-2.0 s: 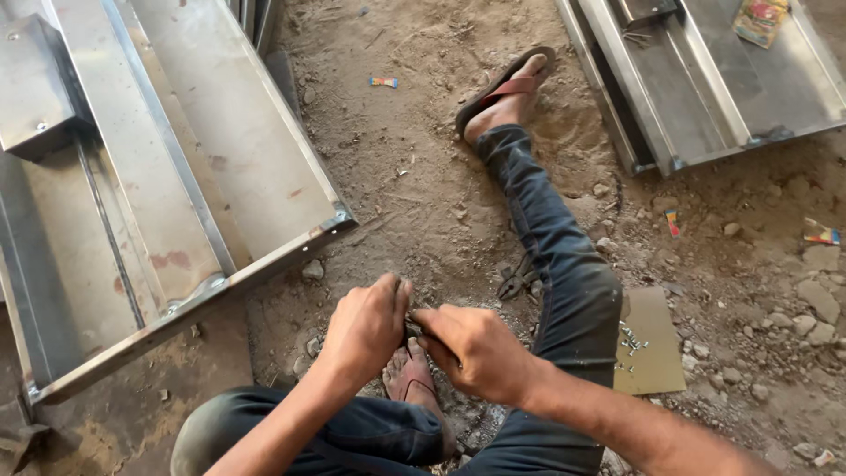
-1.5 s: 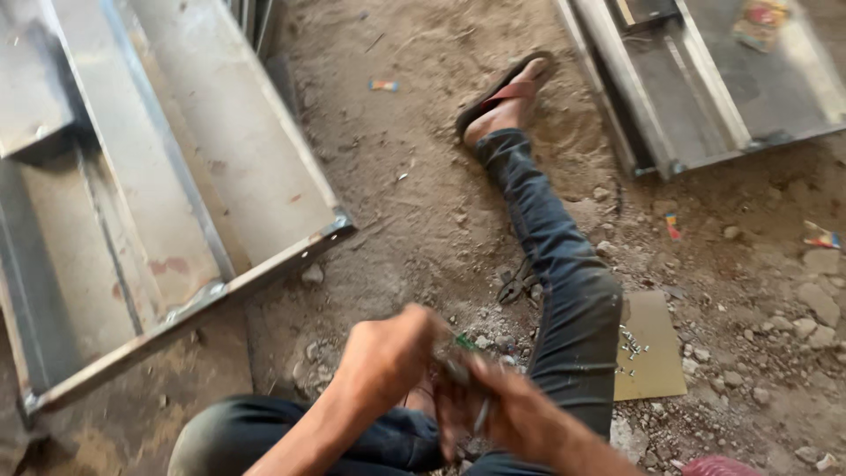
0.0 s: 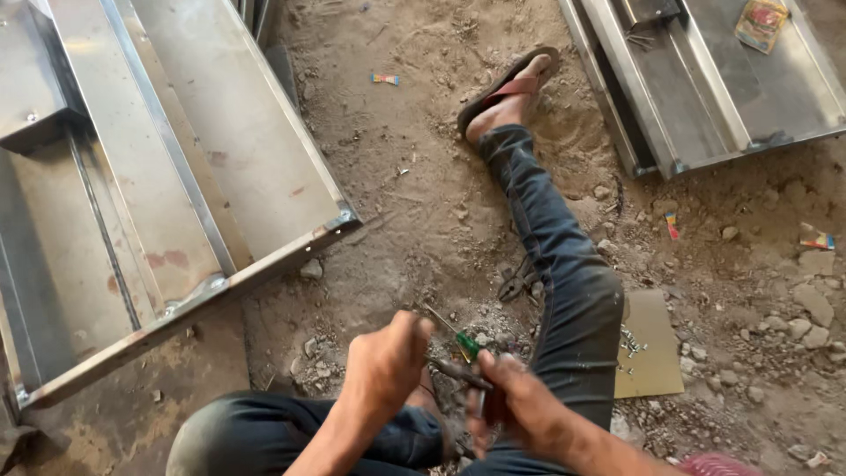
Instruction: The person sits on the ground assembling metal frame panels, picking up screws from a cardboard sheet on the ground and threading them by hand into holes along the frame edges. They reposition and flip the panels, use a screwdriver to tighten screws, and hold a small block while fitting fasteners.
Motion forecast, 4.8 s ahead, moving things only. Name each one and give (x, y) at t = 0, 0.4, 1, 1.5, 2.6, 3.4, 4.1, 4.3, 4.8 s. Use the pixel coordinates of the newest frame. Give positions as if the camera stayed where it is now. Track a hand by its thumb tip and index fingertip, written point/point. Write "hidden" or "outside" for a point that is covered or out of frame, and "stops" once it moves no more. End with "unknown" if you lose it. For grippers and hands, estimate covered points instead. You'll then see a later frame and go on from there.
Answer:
metal T-handle tap wrench: (459, 373) (445, 347) (445, 360) (447, 359) (448, 357) (447, 362) (448, 366) (434, 349) (436, 347)
left hand: (431, 329)/(416, 337) (415, 310)/(400, 322) (423, 320)/(410, 328) (421, 319)/(407, 329) (420, 319)/(416, 304) (414, 312)/(409, 300) (421, 323)/(419, 307) (405, 305)/(397, 292) (410, 314)/(406, 297)
right hand: (476, 370)/(464, 395) (480, 354)/(479, 349) (478, 365)/(474, 372) (470, 345)/(456, 385) (478, 347)/(467, 365) (468, 342)/(451, 377) (469, 358)/(454, 384) (468, 364)/(468, 355) (471, 360)/(473, 346)

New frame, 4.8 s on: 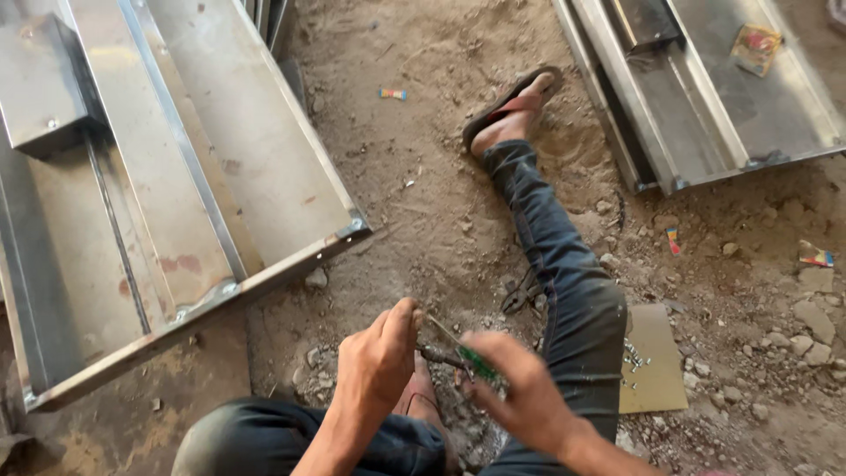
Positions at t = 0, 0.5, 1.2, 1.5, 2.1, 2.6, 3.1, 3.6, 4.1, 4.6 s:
metal T-handle tap wrench: (443, 357) (447, 363) (447, 367) (448, 365) (448, 358) (452, 368) (448, 368) (463, 353) (467, 357) (482, 416)
small dark metal block: hidden hidden hidden hidden hidden hidden hidden (414, 334) (427, 345) (457, 379)
left hand: (418, 323)/(415, 306) (420, 322)/(417, 306) (427, 325)/(422, 310) (423, 325)/(420, 308) (416, 317)/(412, 306) (429, 324)/(424, 314) (421, 322)/(416, 316) (386, 309)/(427, 306) (418, 317)/(433, 328) (472, 381)/(462, 368)
right hand: (479, 370)/(480, 356) (475, 363)/(475, 367) (468, 377)/(472, 382) (469, 358)/(476, 373) (474, 356)/(474, 357) (469, 370)/(456, 380) (469, 369)/(472, 375) (495, 335)/(478, 366) (490, 368)/(494, 338) (498, 376)/(486, 424)

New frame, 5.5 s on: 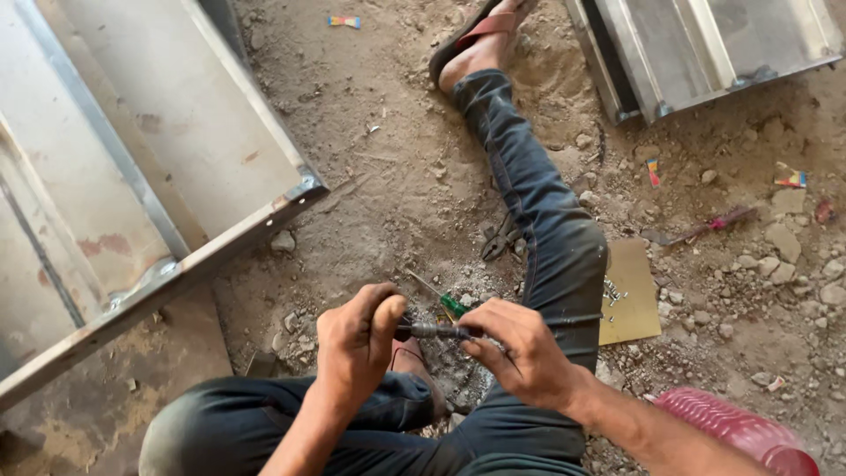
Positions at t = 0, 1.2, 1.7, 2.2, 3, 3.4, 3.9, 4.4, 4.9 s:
metal T-handle tap wrench: (443, 332) (432, 319) (433, 315) (439, 334) (416, 288) (423, 308) (444, 336) (440, 348) (477, 401)
small dark metal block: (402, 324) (397, 315) (399, 314) (404, 326) (373, 294) (390, 308) (414, 335) (426, 346) (460, 383)
left hand: (403, 301)/(401, 298) (389, 277)/(397, 287) (395, 284)/(401, 285) (402, 301)/(406, 295) (344, 259)/(377, 268) (358, 275)/(393, 284) (385, 318)/(414, 318) (400, 315)/(428, 330) (486, 391)/(464, 375)
right hand: (467, 343)/(464, 332) (450, 348)/(457, 305) (461, 302)/(453, 310) (456, 299)/(448, 342) (442, 280)/(440, 279) (449, 316)/(451, 294) (486, 333)/(469, 311) (458, 355)/(445, 337) (493, 388)/(485, 413)

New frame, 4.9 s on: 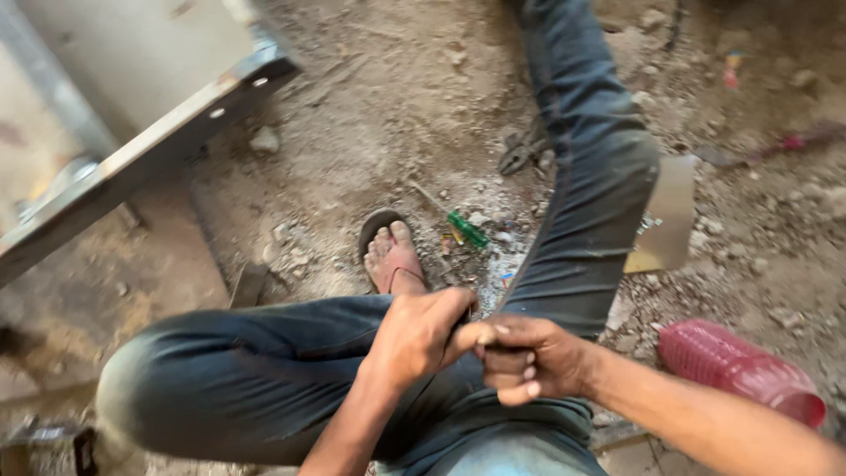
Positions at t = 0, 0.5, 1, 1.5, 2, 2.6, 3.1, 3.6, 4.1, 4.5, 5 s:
metal T-handle tap wrench: (478, 336) (457, 293) (462, 313) (479, 310) (463, 282) (449, 277) (452, 276) (446, 278) (459, 285) (441, 271) (438, 253)
small dark metal block: (461, 317) (416, 292) (444, 299) (440, 304) (429, 285) (424, 272) (427, 273) (420, 276) (413, 279) (399, 266) (385, 261)
left hand: (489, 328)/(466, 309) (413, 254)/(419, 272) (450, 273)/(439, 281) (454, 286)/(445, 281) (420, 252)/(423, 250) (411, 235)/(428, 261) (414, 236)/(426, 249) (410, 242)/(426, 263) (424, 257)/(425, 271) (409, 246)/(416, 259) (399, 239)/(407, 256)
right hand: (497, 324)/(486, 349) (489, 278)/(481, 255) (458, 333)/(471, 315) (505, 339)/(463, 307) (469, 283)/(454, 273) (475, 280)/(454, 263) (477, 271)/(466, 261) (479, 284)/(464, 272) (487, 274)/(488, 274) (472, 274)/(471, 272) (476, 255)/(468, 240)

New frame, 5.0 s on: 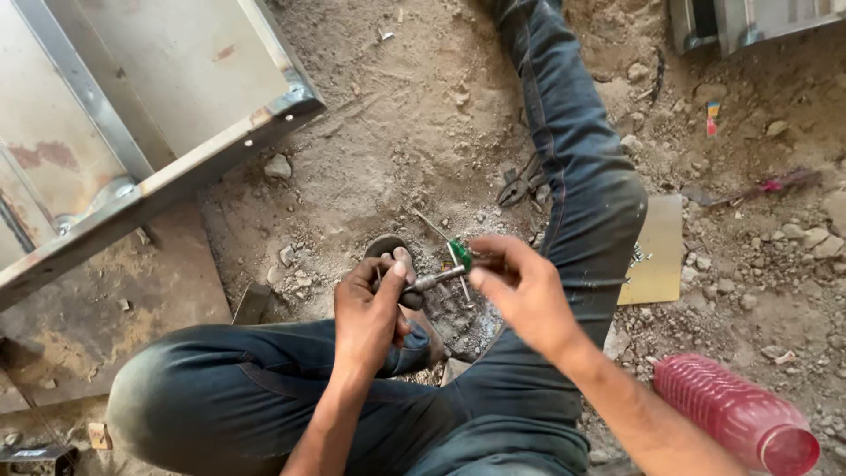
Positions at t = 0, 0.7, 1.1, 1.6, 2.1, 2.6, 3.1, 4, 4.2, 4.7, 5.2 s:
metal T-handle tap wrench: (438, 278) (444, 276) (441, 273) (435, 280) (450, 277) (453, 277) (455, 280) (450, 279) stops
left hand: (402, 264)/(408, 280) (403, 258)/(409, 279) (404, 258)/(409, 265) (398, 256)/(406, 267) (412, 260)/(416, 266) (408, 256)/(415, 264) (414, 258)/(419, 267) (409, 260)/(413, 266) stops
right hand: (473, 281)/(467, 267) (475, 273)/(465, 261) (467, 274)/(458, 266) (467, 281)/(462, 275) (482, 284)/(476, 284) (479, 280)/(476, 282) (478, 276)/(473, 276) (481, 275)/(474, 268) (478, 284)/(472, 276) (484, 269)/(475, 265) (478, 278)/(468, 272)

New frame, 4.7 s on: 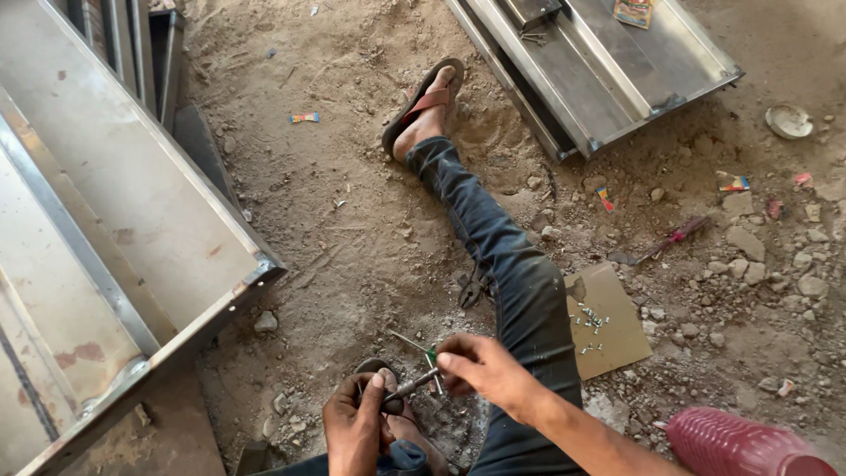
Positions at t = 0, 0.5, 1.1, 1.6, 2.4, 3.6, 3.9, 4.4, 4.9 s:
right hand: (442, 367)/(434, 366) (438, 377)/(429, 373) (441, 365)/(439, 378) (437, 381)/(430, 375) (444, 378)/(434, 364) (444, 399)/(436, 400) (445, 390)/(442, 373) (449, 378)/(442, 367) (448, 394)/(442, 388)

